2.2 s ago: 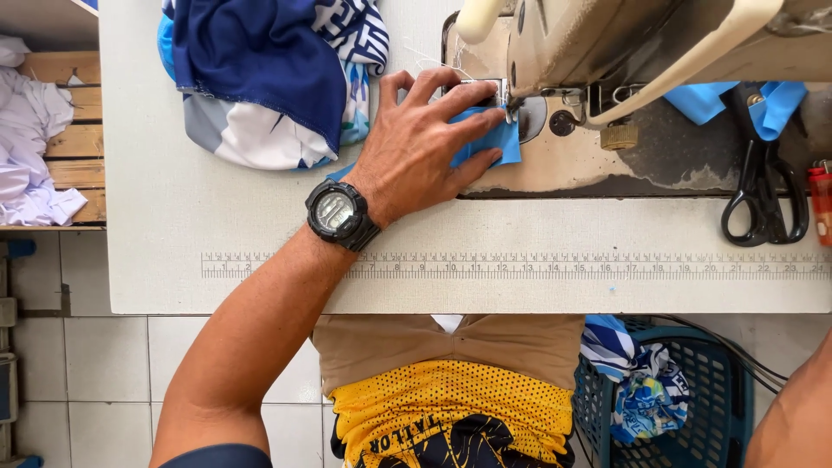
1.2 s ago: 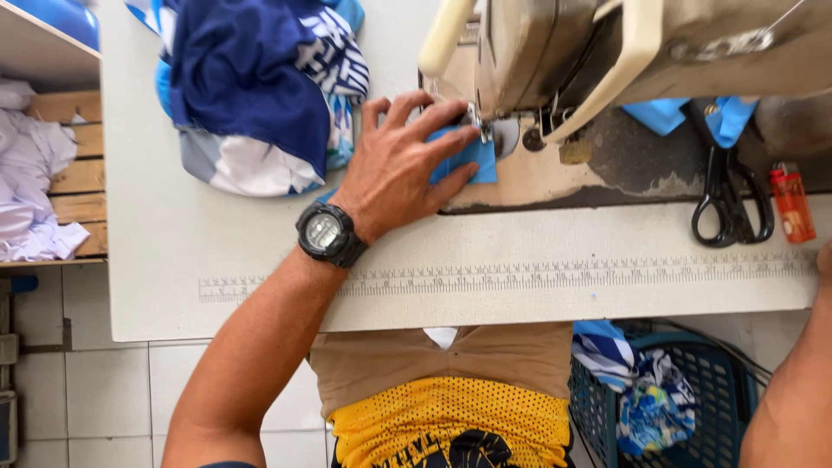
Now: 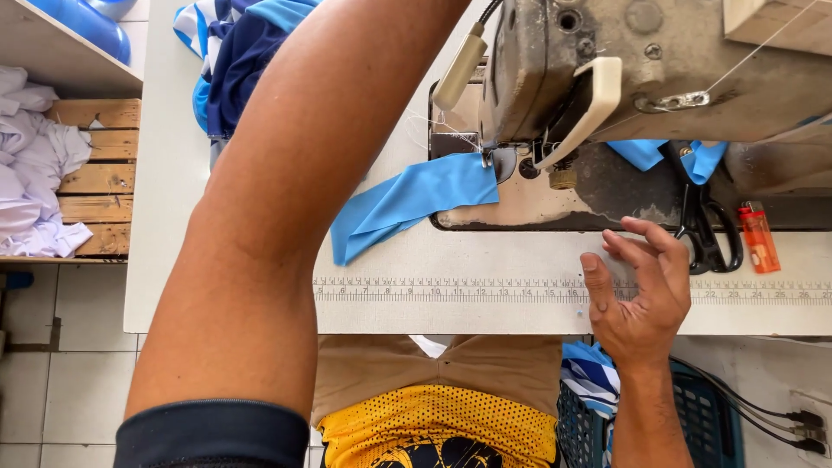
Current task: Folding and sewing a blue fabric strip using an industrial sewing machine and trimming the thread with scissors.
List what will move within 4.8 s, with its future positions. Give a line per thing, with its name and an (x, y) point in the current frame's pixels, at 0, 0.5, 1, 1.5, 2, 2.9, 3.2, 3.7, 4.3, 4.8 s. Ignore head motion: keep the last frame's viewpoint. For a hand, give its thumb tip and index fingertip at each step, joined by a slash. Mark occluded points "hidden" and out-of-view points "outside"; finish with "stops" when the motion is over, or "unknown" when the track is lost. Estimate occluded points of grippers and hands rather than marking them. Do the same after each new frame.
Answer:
light blue fabric strip: (413, 198) (413, 198) (413, 198) (477, 183) (474, 182) (474, 180) (476, 178) (473, 182) (470, 183) (436, 167)
left hand: (386, 55)/(373, 59) outside (444, 180)/(421, 182) (477, 200)/(468, 201) (480, 203)/(468, 205) (479, 202)/(474, 202) (484, 201)/(477, 196) (486, 198)/(481, 194) (490, 201)/(484, 200) (472, 223)/(477, 196)
right hand: (589, 258)/(606, 236) (581, 259)/(601, 236) (557, 257)/(568, 239) (509, 225)/(514, 211) (501, 222)/(499, 199) (499, 224)/(497, 205) (496, 227)/(497, 204) (500, 228)/(496, 204) (502, 226)/(499, 204) (490, 228)/(490, 204)

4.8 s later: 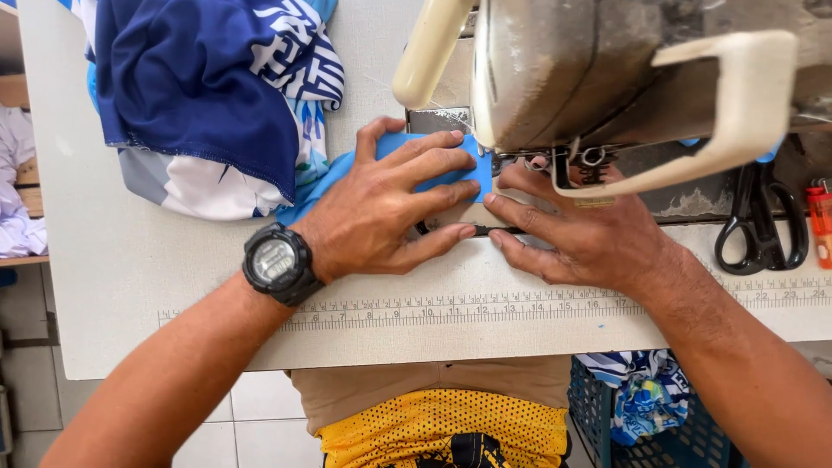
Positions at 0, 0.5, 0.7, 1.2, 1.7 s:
light blue fabric strip: (422, 153) (415, 151) (413, 147) (414, 139) (407, 130)
left hand: (472, 228)/(477, 191) (464, 238)/(473, 193) (461, 233)/(474, 194) (461, 222)/(474, 190) (459, 206)/(468, 183)
right hand: (494, 228)/(494, 199) (499, 228)/(494, 189) (501, 224)/(493, 190) (501, 219)/(496, 183) (501, 218)/(494, 176)

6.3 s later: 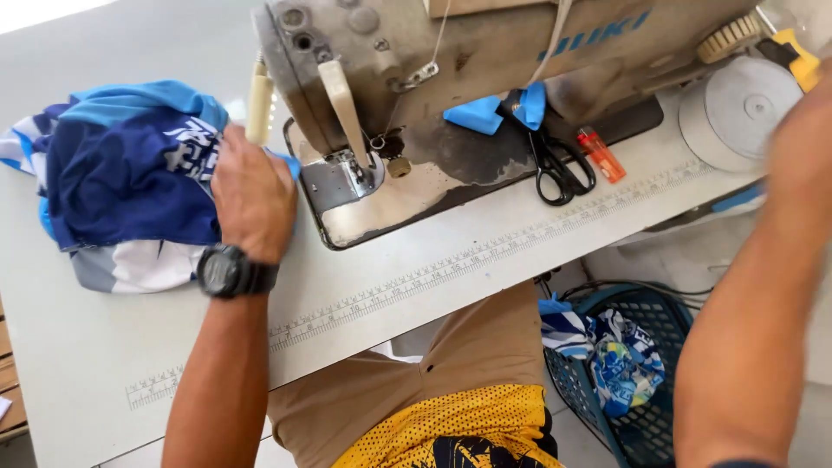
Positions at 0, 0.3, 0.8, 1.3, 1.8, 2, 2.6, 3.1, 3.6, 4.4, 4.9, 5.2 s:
light blue fabric strip: (283, 164) (319, 260) (257, 264) (265, 261) (274, 284) (271, 277) (290, 278) (290, 278) (290, 278) (290, 278) (290, 277) (304, 327)
black tailor scissors: (546, 149) (542, 146) (582, 289) (435, 273) (520, 279) (530, 305) (469, 362) (489, 369) (441, 372) (432, 369) (473, 270) (501, 200)
left hand: (265, 156)/(257, 151) (308, 244)/(309, 220) (308, 270)/(297, 278) (321, 281)/(316, 278) (339, 355)/(321, 335) (311, 307)/(321, 292) (304, 337)/(298, 335) (351, 366)/(322, 346) (342, 351)/(334, 357) (340, 354)/(331, 365) (374, 367)/(347, 328) (380, 388)/(381, 386)
right hand: (772, 79)/(763, 91) (555, 179)/(563, 146) (639, 338)/(615, 291) (490, 290)/(475, 271) (585, 315)/(559, 270) (598, 339)/(568, 300) (538, 368)/(510, 359) (563, 380)/(535, 356) (521, 373)/(496, 355) (517, 379)/(492, 350) unknown

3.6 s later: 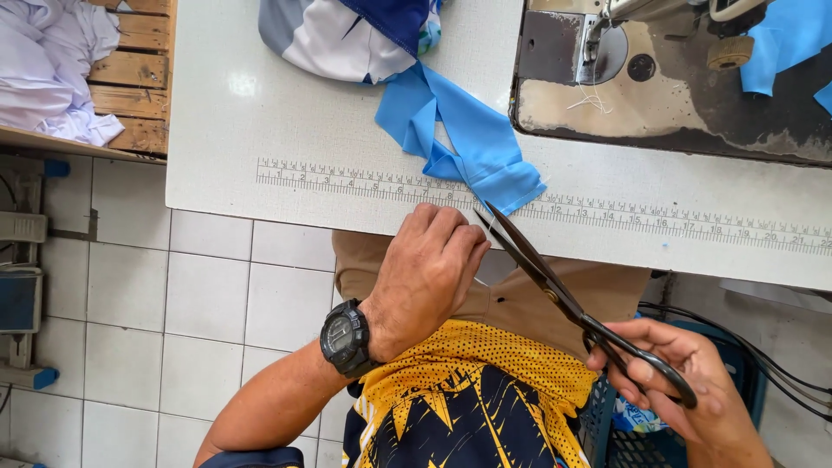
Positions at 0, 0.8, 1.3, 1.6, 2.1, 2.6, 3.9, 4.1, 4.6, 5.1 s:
light blue fabric strip: (462, 137) (462, 137) (464, 135) (473, 195) (441, 230) (452, 217) (594, 177) (621, 202) (594, 164) (542, 269)
black tailor scissors: (578, 316) (578, 309) (720, 232) outside (829, 118) outside stops
left hand: (487, 240)/(474, 241) (482, 242)/(468, 247) (504, 272)/(508, 220) (529, 298)/(532, 296) (536, 144)/(542, 113) (587, 150)/(591, 112) (582, 193)/(615, 74) (648, 248)/(657, 190) (631, 160)/(648, 116) (645, 231)/(651, 196)

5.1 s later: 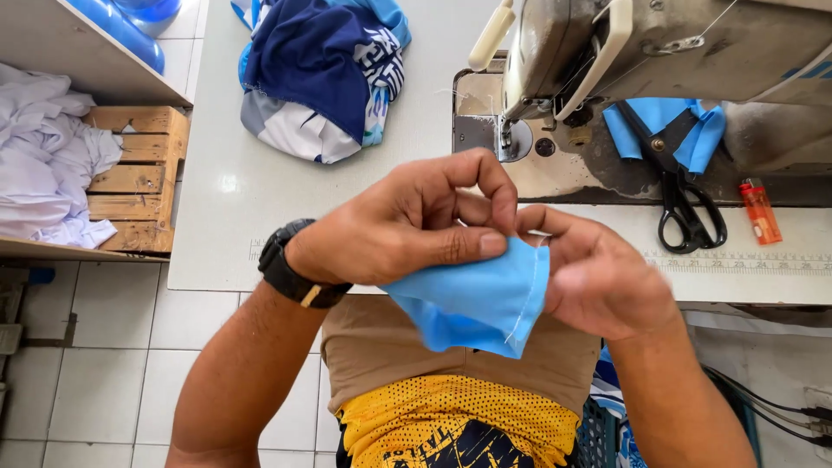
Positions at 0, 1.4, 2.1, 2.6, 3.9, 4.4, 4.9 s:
light blue fabric strip: (474, 296) (529, 278) (536, 280) (539, 273) (525, 264) (516, 276) (494, 260)
left hand: (499, 245)/(509, 227) (502, 249)/(539, 257) (528, 281)/(523, 266) (522, 268)/(493, 260) (500, 258)/(500, 252) (488, 251)/(487, 245) (486, 221)/(484, 223)
right hand: (567, 270)/(513, 232) (564, 285)/(552, 247) (558, 279)/(554, 253) (542, 268)/(578, 272) (556, 268)/(564, 257) (556, 274)/(560, 266) (538, 281)/(543, 266)

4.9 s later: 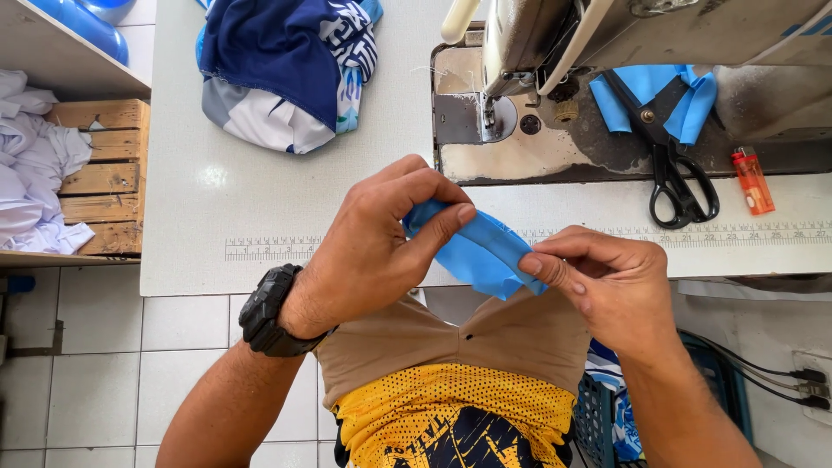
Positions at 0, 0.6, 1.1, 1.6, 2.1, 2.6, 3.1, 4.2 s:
light blue fabric strip: (478, 250) (462, 243) (443, 206) (449, 175) (450, 177) (450, 176) (447, 171) (462, 148)
left hand: (466, 210)/(464, 212) (466, 170)/(458, 172) (466, 120)/(458, 118) (469, 79)/(468, 75) (468, 83)/(477, 73) (469, 78)/(464, 78) (469, 79)/(465, 66) (490, 160)/(484, 121)
right hand: (526, 268)/(530, 252) (487, 257)/(497, 231) (461, 193)/(469, 179) (473, 158)/(484, 154) (475, 159)/(485, 155) (474, 160)/(484, 154) (470, 157)/(480, 152) (751, 224)/(745, 200)

